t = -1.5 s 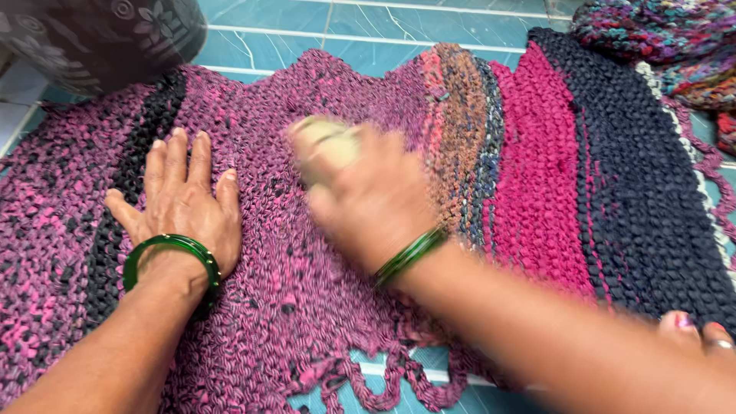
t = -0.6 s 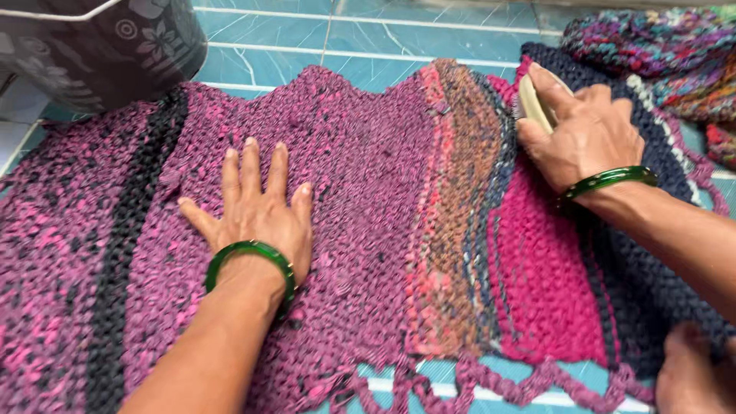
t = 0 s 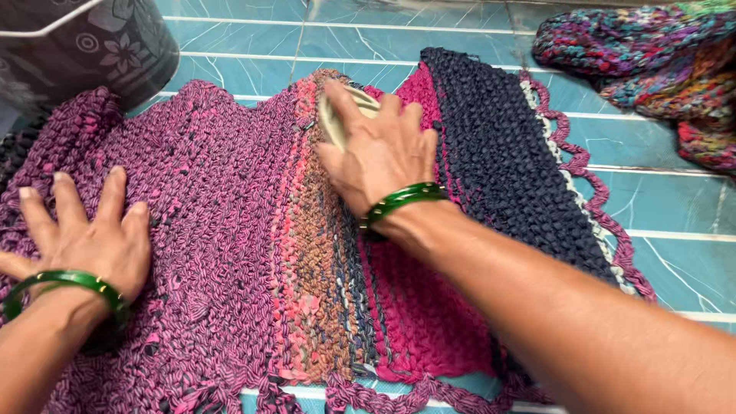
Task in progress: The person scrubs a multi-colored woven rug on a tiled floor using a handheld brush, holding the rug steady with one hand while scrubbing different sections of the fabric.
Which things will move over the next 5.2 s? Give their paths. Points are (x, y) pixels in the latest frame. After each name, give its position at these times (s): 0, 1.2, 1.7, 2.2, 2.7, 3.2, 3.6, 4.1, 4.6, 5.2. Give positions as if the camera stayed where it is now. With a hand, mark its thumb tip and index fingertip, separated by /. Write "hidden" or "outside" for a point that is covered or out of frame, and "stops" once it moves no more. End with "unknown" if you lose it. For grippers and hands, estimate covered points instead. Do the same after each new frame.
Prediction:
cream oval scrub brush: (348, 118) (484, 43) (544, 51) (495, 87) (428, 159) (396, 149) (569, 69) (644, 79) (562, 82) (541, 63)
purple, pink and navy striped woven rug: (219, 241) (236, 231) (231, 232) (229, 231) (231, 228) (244, 226) (258, 227) (261, 216) (262, 221) (265, 223)
left hand: (147, 204)/(119, 165) (272, 187)/(237, 141) (268, 186)/(231, 139) (265, 187)/(227, 144) (266, 185)/(229, 144) (358, 153)/(317, 104) (382, 179)/(347, 133) (369, 181)/(342, 132) (368, 186)/(339, 141) (383, 189)/(348, 141)
right hand: (323, 154)/(328, 87) (461, 43)/(472, 6) (522, 55)/(529, 7) (475, 120)/(470, 79) (434, 194)/(421, 142) (399, 182)/(393, 128) (554, 79)/(566, 40) (598, 94)/(618, 33) (537, 114)/(540, 68) (523, 76)/(521, 72)

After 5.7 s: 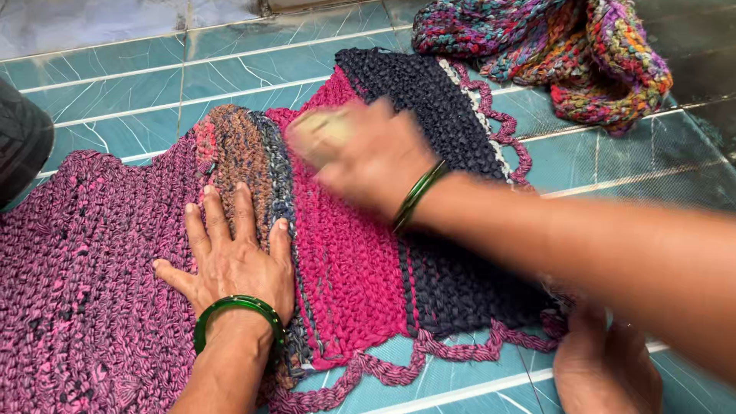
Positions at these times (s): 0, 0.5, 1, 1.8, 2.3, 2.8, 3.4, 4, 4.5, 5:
cream oval scrub brush: (322, 136) (251, 170) (217, 133) (308, 116) (301, 181) (326, 189) (353, 128) (375, 118) (226, 114) (141, 138)
purple, pink and navy striped woven rug: (149, 287) (155, 282) (156, 282) (171, 282) (169, 275) (174, 274) (184, 285) (196, 287) stops
left hand: (278, 226)/(237, 186) (280, 223)/(197, 192) (286, 223)/(197, 198) (284, 229)/(208, 199) (263, 230)/(210, 198) (263, 227)/(209, 195) (279, 229)/(222, 200) (280, 192)/(232, 159) (161, 255)/(120, 210) (165, 249)/(89, 212)
right hand: (329, 171)/(313, 142) (268, 212)/(242, 171) (200, 159)/(202, 129) (307, 145)/(284, 102) (305, 228)/(283, 173) (319, 239)/(301, 195) (331, 168)/(318, 108) (358, 140)/(368, 78) (215, 139)/(200, 95) (143, 172)/(135, 147)

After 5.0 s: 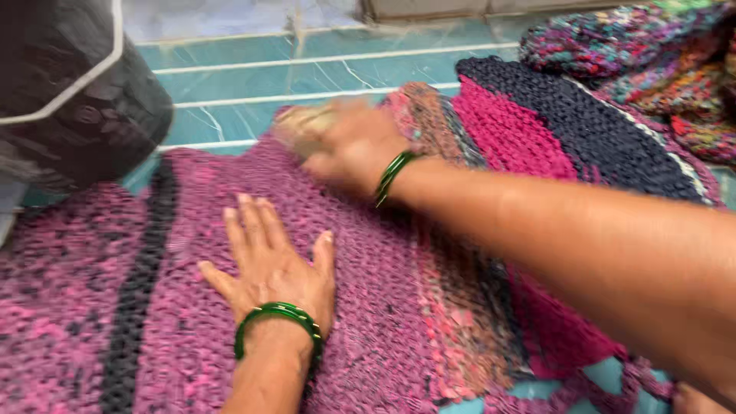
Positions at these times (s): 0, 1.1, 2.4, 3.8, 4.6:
cream oval scrub brush: (308, 130) (304, 184) (416, 107) (476, 146) (287, 133)
purple, pink and navy striped woven rug: (351, 276) (340, 267) (351, 271) (387, 277) (368, 287)
left hand: (324, 238)/(256, 198) (350, 257)/(249, 199) (371, 269)/(260, 204) (407, 247)/(323, 193) (260, 281)/(178, 224)
right hand: (308, 162)/(297, 138) (312, 232)/(290, 186) (406, 137)/(383, 100) (460, 168)/(458, 108) (266, 145)/(267, 112)

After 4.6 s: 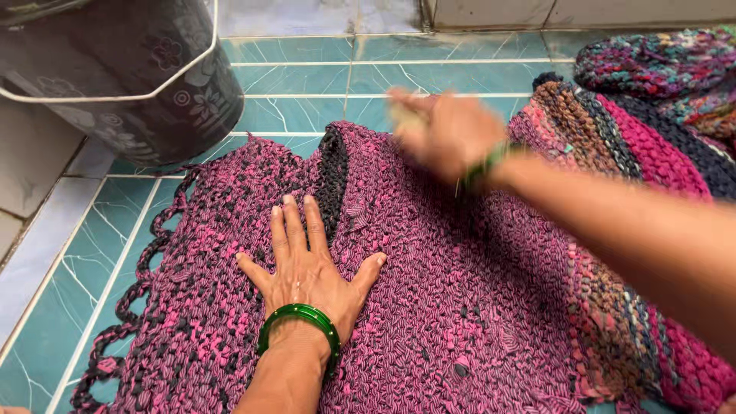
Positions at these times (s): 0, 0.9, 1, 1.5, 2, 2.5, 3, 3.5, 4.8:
cream oval scrub brush: (414, 118) (362, 126) (384, 97) (416, 130) (399, 168) (510, 145) (508, 129) (440, 94) (371, 71)
purple, pink and navy striped woven rug: (489, 276) (503, 264) (501, 266) (508, 258) (490, 246) (491, 243) (515, 245) (526, 245) (511, 234)
left hand: (380, 257)/(307, 195) (396, 254)/(293, 203) (399, 254)/(297, 202) (416, 267)/(307, 203) (405, 261)/(301, 194) (418, 253)/(309, 192) (327, 211)/(268, 178) (325, 250)/(272, 205) (302, 233)/(261, 190)
right hand: (397, 128)/(393, 97) (363, 154)/(346, 119) (373, 109)/(365, 81) (410, 160)/(406, 126) (413, 214)/(381, 179) (496, 174)/(499, 121) (496, 160)/(510, 120) (419, 109)/(421, 70) (360, 76)/(370, 59)

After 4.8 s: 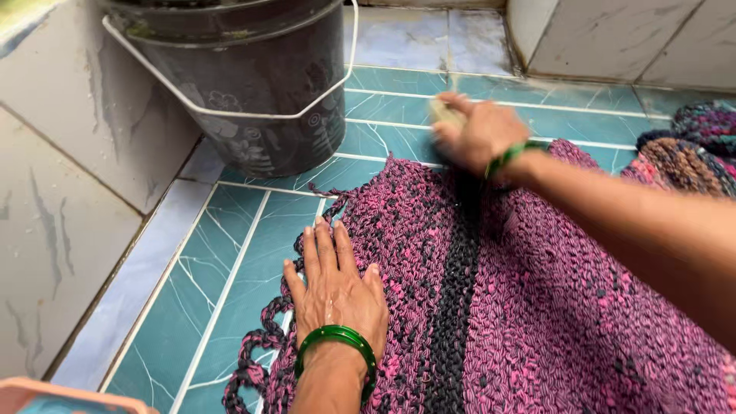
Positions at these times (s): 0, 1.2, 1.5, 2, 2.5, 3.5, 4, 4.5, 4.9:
cream oval scrub brush: (451, 117) (432, 172) (497, 150) (490, 250) (426, 321) (506, 183) (563, 197) (614, 209) (483, 277)
purple, pink and navy striped woven rug: (598, 305) (595, 314) (611, 322) (614, 319) (599, 315) (596, 318) (597, 313) (601, 317) (603, 316)
left hand: (372, 269)/(335, 222) (429, 296)/(334, 221) (424, 304)/(328, 225) (382, 274)/(355, 219) (378, 268)/(356, 217) (363, 264)/(341, 220) (351, 259)/(329, 218) (348, 256)/(327, 214) (343, 258)/(323, 220)
right hand: (441, 123)/(449, 105) (430, 191)/(430, 169) (488, 173)/(510, 148) (495, 298)/(474, 264) (441, 377)/(417, 324) (496, 166)/(515, 207) (537, 198)/(541, 158) (581, 207)/(588, 155) (479, 329)/(465, 279)

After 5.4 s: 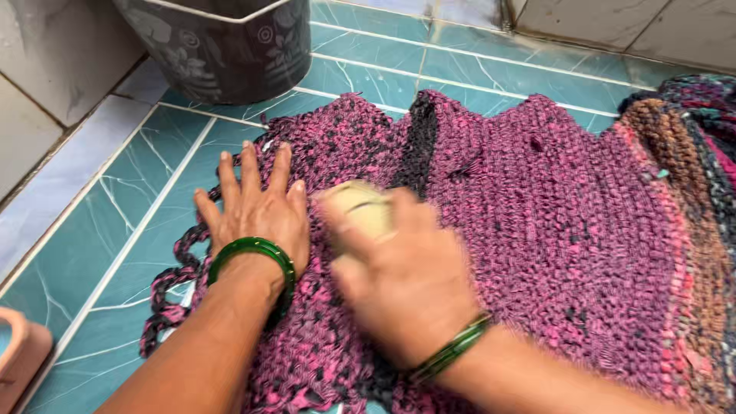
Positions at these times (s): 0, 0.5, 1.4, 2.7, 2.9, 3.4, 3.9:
cream oval scrub brush: (359, 215) (363, 168) (543, 90) (512, 166) (432, 151) (542, 132) (600, 158)
purple, pink and navy striped woven rug: (558, 253) (561, 246) (555, 253) (475, 248) (469, 246) (473, 262) (488, 250)
left hand: (300, 185)/(284, 141) (301, 181)/(283, 140) (301, 178)/(278, 130) (266, 174)/(256, 126) (340, 184)/(304, 139) (348, 197)/(327, 151) (349, 189)/(329, 144)
right hand: (357, 268)/(345, 208) (346, 196)/(360, 161) (514, 88)/(515, 81) (499, 170)/(514, 119) (421, 181)/(445, 156) (468, 191)/(478, 162) (592, 185)/(590, 163)

